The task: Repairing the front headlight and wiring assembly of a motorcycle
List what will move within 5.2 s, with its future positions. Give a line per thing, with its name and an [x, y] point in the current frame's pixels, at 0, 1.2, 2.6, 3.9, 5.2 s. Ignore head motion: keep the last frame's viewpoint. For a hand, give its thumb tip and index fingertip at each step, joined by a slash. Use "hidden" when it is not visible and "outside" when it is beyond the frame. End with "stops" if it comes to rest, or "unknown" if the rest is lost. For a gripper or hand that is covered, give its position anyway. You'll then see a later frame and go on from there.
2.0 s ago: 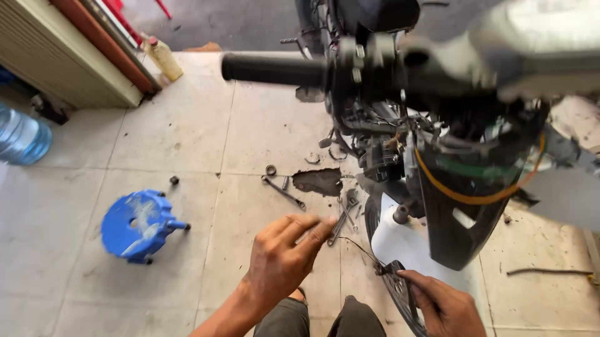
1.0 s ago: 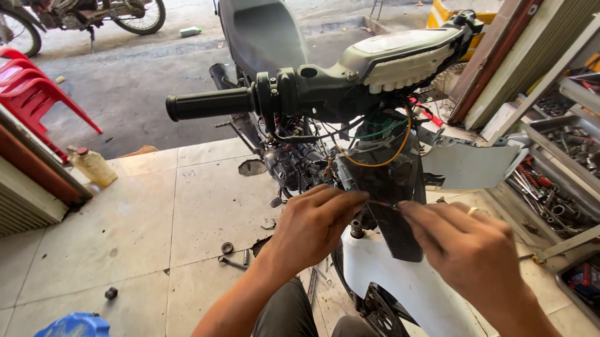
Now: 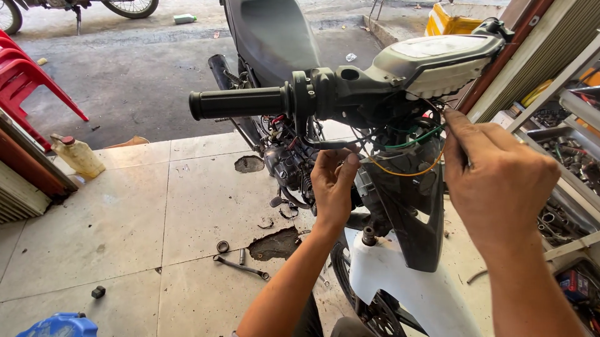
thin dark wire: [412, 139] [402, 121] [422, 103] hidden [419, 95]
left hand: [355, 157]/[351, 152] [373, 146]/[364, 128] [372, 125]/[360, 124] [365, 156]/[369, 132] [399, 116]/[381, 130]
right hand: [447, 126]/[449, 108] [445, 91]/[431, 88] [477, 90]/[457, 81] [451, 85]/[442, 75] [425, 95]/[424, 89]

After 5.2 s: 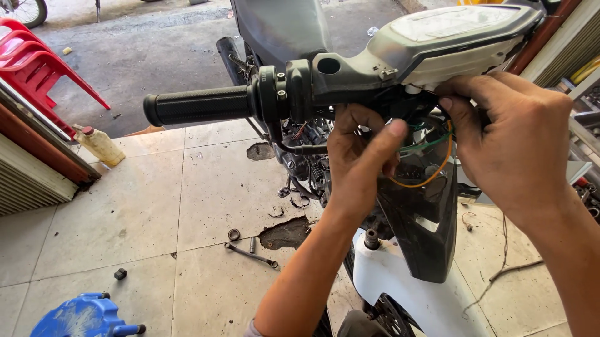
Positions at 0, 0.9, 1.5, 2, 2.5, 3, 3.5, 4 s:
thin dark wire: [433, 95] [437, 99] [440, 102] [526, 286] [534, 288] [562, 307] [521, 284] hidden
left hand: [402, 125]/[380, 139] [334, 96]/[387, 100] [407, 132]/[405, 140] [399, 132]/[385, 142] [358, 122]/[348, 115] [358, 140]/[358, 115] [366, 150]/[369, 133] [407, 152]/[413, 142]
right hand: [443, 93]/[443, 85] [430, 102]/[420, 86] [445, 104]/[441, 96] [437, 130]/[422, 90] [434, 120]/[428, 86] [455, 118]/[442, 93] [418, 109]/[422, 102] [456, 120]/[438, 102]

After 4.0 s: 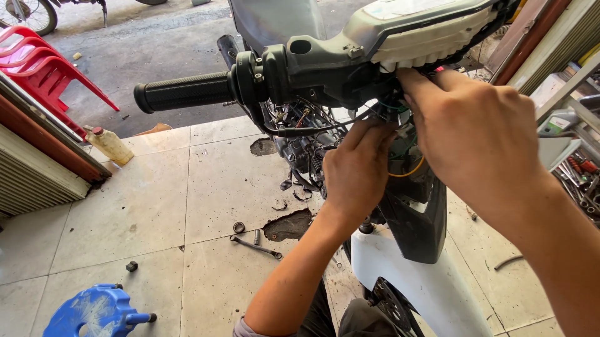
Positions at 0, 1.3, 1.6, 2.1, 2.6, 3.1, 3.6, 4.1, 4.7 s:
thin dark wire: hidden [388, 97] [385, 105] [381, 96] [370, 96] [378, 125] [375, 172] [373, 173] [369, 102]
left hand: [384, 134]/[390, 124] [386, 151]/[391, 145] [350, 151]/[353, 146] [390, 143]/[397, 134] [401, 132]/[408, 127] [384, 151]/[389, 145] [388, 146]/[382, 137] [373, 130]/[360, 116] [358, 120]/[364, 107]
right hand: [423, 98]/[406, 83] [392, 116]/[385, 96] [376, 127]/[390, 141] [399, 149]/[402, 106] [395, 161]/[387, 159] [384, 167]/[381, 165] [388, 147]/[368, 127] [386, 110]/[394, 102] [411, 70]/[413, 72]

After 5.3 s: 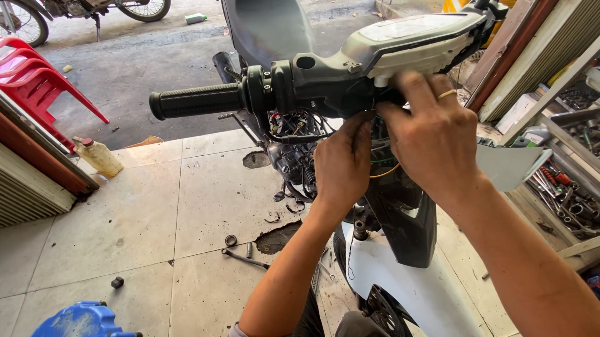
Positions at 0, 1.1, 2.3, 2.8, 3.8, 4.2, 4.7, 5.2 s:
thin dark wire: [373, 112] [374, 107] [366, 116] [365, 120] [391, 144] [403, 155] [394, 115] [390, 114]
left hand: [365, 126]/[372, 112] [360, 114]/[371, 107] [359, 121]/[361, 120] [361, 130]/[362, 125] [405, 131]/[395, 128] [437, 213]/[407, 158] [389, 130]/[388, 147] [383, 113]/[384, 121]
right hand: [384, 106]/[380, 101] [387, 112]/[381, 110] [376, 95]/[376, 116] [377, 107]/[388, 105] [371, 130]/[374, 119] [399, 160]/[385, 127] [404, 112]/[403, 100] [400, 106]/[397, 104]

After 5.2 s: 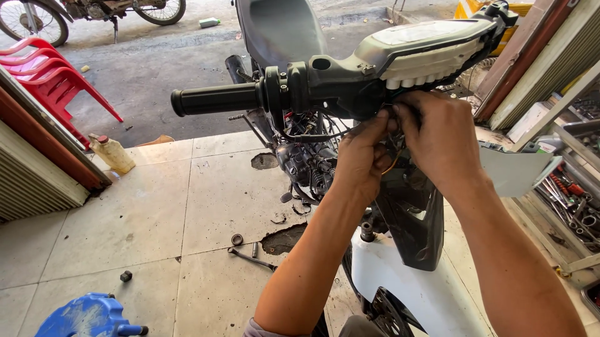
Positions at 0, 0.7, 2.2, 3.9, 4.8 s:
left hand: [384, 111]/[385, 119] [381, 106]/[381, 106] [372, 146]/[362, 139] [425, 126]/[427, 141] [358, 203]/[353, 206]
right hand: [400, 104]/[398, 102] [383, 139]/[382, 139] [401, 115]/[397, 108] [458, 171]/[456, 146] outside

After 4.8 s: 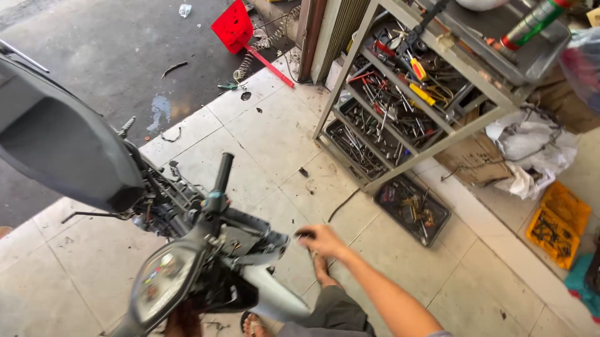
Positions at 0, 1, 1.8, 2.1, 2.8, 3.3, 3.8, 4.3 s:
orange-handled scissors: [480, 39] [480, 39] hidden hidden outside outside outside outside
motorcycle handlebar with speedometer housing: [167, 281] [167, 281] [167, 281] [167, 281] [167, 281] [167, 281] [167, 281] [152, 280]
left hand: [182, 312]/[183, 309] [200, 204]/[198, 207] [157, 312]/[153, 313] [159, 308]/[153, 310] [164, 315]/[173, 315] [165, 331]/[178, 326] outside outside/[103, 321]
right hand: [300, 240]/[295, 232] [446, 68]/[446, 65] unknown

